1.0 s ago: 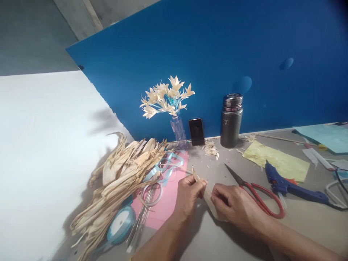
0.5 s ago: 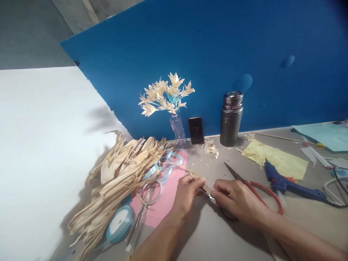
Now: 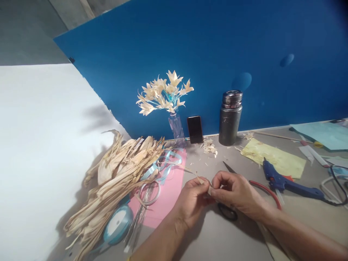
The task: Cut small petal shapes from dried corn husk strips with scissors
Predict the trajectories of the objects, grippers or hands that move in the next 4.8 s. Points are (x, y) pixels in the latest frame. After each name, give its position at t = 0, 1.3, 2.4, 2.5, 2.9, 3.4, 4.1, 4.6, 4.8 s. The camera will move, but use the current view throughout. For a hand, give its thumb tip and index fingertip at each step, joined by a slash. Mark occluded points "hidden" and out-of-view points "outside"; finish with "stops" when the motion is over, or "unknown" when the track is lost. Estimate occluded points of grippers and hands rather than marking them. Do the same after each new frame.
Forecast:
pale corn husk strip: (210, 191) (217, 200) (220, 201) (222, 204) (227, 209) (215, 192) (206, 170) (198, 171) (193, 166)
left hand: (213, 182)/(207, 190) (220, 194)/(214, 200) (225, 199)/(220, 202) (225, 202)/(217, 204) (211, 200)/(207, 203) (197, 180)/(193, 186) (199, 171)/(200, 167) (200, 173)/(198, 169) (191, 173)/(190, 176)
right hand: (211, 191)/(217, 193) (220, 201)/(231, 206) (221, 205)/(225, 201) (223, 213)/(228, 204) (258, 229)/(251, 207) (239, 192)/(232, 190) (211, 185)/(217, 194) (234, 207)/(231, 207) (234, 205)/(231, 206)

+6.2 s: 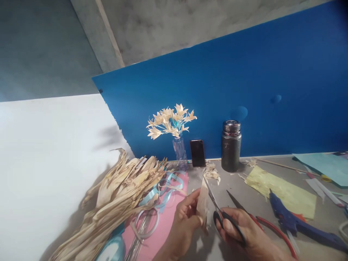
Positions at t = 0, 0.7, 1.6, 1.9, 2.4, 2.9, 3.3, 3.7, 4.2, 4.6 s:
pale corn husk strip: (203, 203) (200, 209) (196, 205) (195, 210) (184, 250) outside stops
black-handled scissors: (220, 212) (222, 205) (218, 220) (217, 226) (217, 228) (225, 201) (228, 203) (215, 221) (214, 223) (228, 206)
small corn husk petal piece: hidden hidden hidden hidden (186, 194) (212, 217) (218, 222) (201, 202) (200, 203) (217, 223)
left hand: (205, 223)/(206, 191) (200, 215)/(204, 201) (195, 212)/(198, 204) (187, 191)/(196, 198) (188, 191)/(189, 199) (217, 217)/(208, 205) (218, 217)/(213, 222) (200, 199)/(199, 209) (201, 200)/(197, 209) (217, 216)/(213, 225)
right hand: (219, 222)/(226, 239) (226, 205)/(217, 225) (220, 234)/(230, 241) (220, 243)/(237, 243) (224, 241)/(239, 241) (219, 217)/(216, 212) (220, 216)/(222, 215) (213, 229)/(229, 248) (210, 233)/(232, 254) (219, 223)/(222, 221)

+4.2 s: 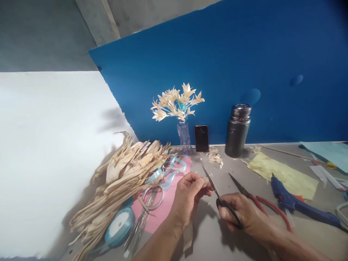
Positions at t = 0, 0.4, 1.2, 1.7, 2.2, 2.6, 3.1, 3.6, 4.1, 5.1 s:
black-handled scissors: (220, 199) (233, 185) (234, 184) (233, 187) (217, 203) (216, 202) (217, 204) (220, 201) (232, 187) (220, 202)
small corn husk petal piece: (206, 182) (221, 200) (219, 197) (219, 196) (202, 182) (202, 182) (202, 183) (205, 188) (216, 201) (203, 184)
left hand: (206, 179)/(201, 187) (221, 193)/(216, 201) (216, 190)/(215, 198) (221, 194)/(216, 198) (205, 189)/(203, 190) (206, 188)/(202, 190) (206, 187)/(201, 191) (205, 187)/(201, 187) (215, 203)/(211, 201) (200, 184)/(198, 186)
right hand: (214, 207)/(233, 225) (222, 199)/(224, 198) (223, 199)/(225, 198) (218, 198)/(222, 195) (212, 209)/(227, 226) (210, 211)/(229, 225) (210, 214)/(230, 231) (217, 207)/(230, 229) (218, 201)/(220, 197) (216, 207)/(221, 224)

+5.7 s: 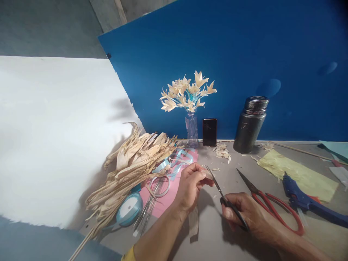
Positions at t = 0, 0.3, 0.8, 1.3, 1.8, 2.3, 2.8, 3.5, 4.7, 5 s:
black-handled scissors: (224, 199) (223, 198) (225, 200) (225, 203) (226, 201) (248, 181) (252, 180) (248, 178) (223, 197) (223, 197)
small corn husk petal piece: (208, 175) (208, 174) (208, 175) (207, 176) (208, 175) (227, 186) (228, 185) (229, 189) (213, 174) (213, 174)
left hand: (207, 175)/(204, 176) (207, 175)/(204, 177) (208, 175)/(204, 177) (207, 176)/(203, 178) (209, 175)/(205, 178) (225, 183)/(220, 187) (225, 183)/(219, 187) (232, 191)/(227, 194) (216, 173)/(211, 181) (217, 174)/(211, 182)
right hand: (218, 210)/(235, 226) (219, 208)/(234, 221) (218, 211)/(236, 224) (218, 216)/(240, 228) (218, 211)/(241, 227) (231, 187)/(232, 184) (235, 186)/(235, 186) (232, 183)/(233, 184) (214, 207)/(230, 222) (214, 208)/(233, 223)

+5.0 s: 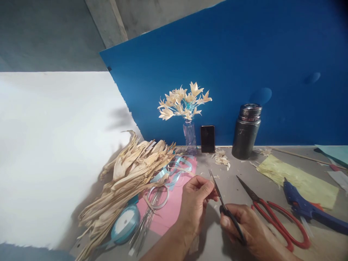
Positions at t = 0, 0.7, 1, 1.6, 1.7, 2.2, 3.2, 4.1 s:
black-handled scissors: (223, 207) (233, 195) (244, 188) (247, 188) (248, 189) (229, 203) (244, 191) (249, 188)
small corn husk petal piece: (212, 183) (217, 183) (223, 193) (225, 195) (225, 195) (214, 187) (226, 198) (220, 193)
left hand: (216, 183)/(210, 191) (220, 187)/(215, 185) (226, 197)/(218, 188) (223, 194)/(218, 186) (229, 196)/(223, 194) (219, 190)/(214, 192) (226, 195)/(221, 199) (221, 190)/(216, 196)
right hand: (215, 220)/(235, 236) (221, 201)/(228, 213) (228, 194)/(230, 193) (231, 194)/(233, 194) (231, 194)/(234, 194) (227, 216)/(239, 230) (227, 200)/(229, 197) (234, 201)/(234, 198)

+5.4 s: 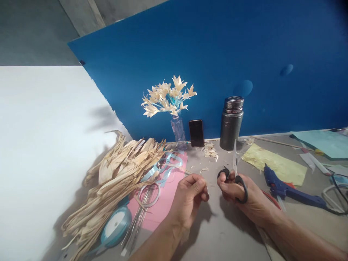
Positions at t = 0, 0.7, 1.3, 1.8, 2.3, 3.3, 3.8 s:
black-handled scissors: (234, 175) (229, 180) (232, 178) (212, 199) (213, 199) (215, 200) (216, 194)
small corn husk petal piece: (206, 183) (213, 186) (214, 188) (196, 179) (195, 177) (197, 180) (200, 182)
left hand: (207, 180)/(204, 187) (215, 188)/(210, 192) (216, 191)/(212, 194) (196, 178)/(193, 181) (197, 178)/(194, 182) (198, 181)/(197, 184) (198, 178)/(200, 184)
right hand: (220, 185)/(221, 185) (214, 188)/(217, 189) (216, 189)/(219, 185) (207, 211)/(219, 223) (205, 212)/(225, 224) (210, 216)/(233, 222) (210, 206)/(228, 218)

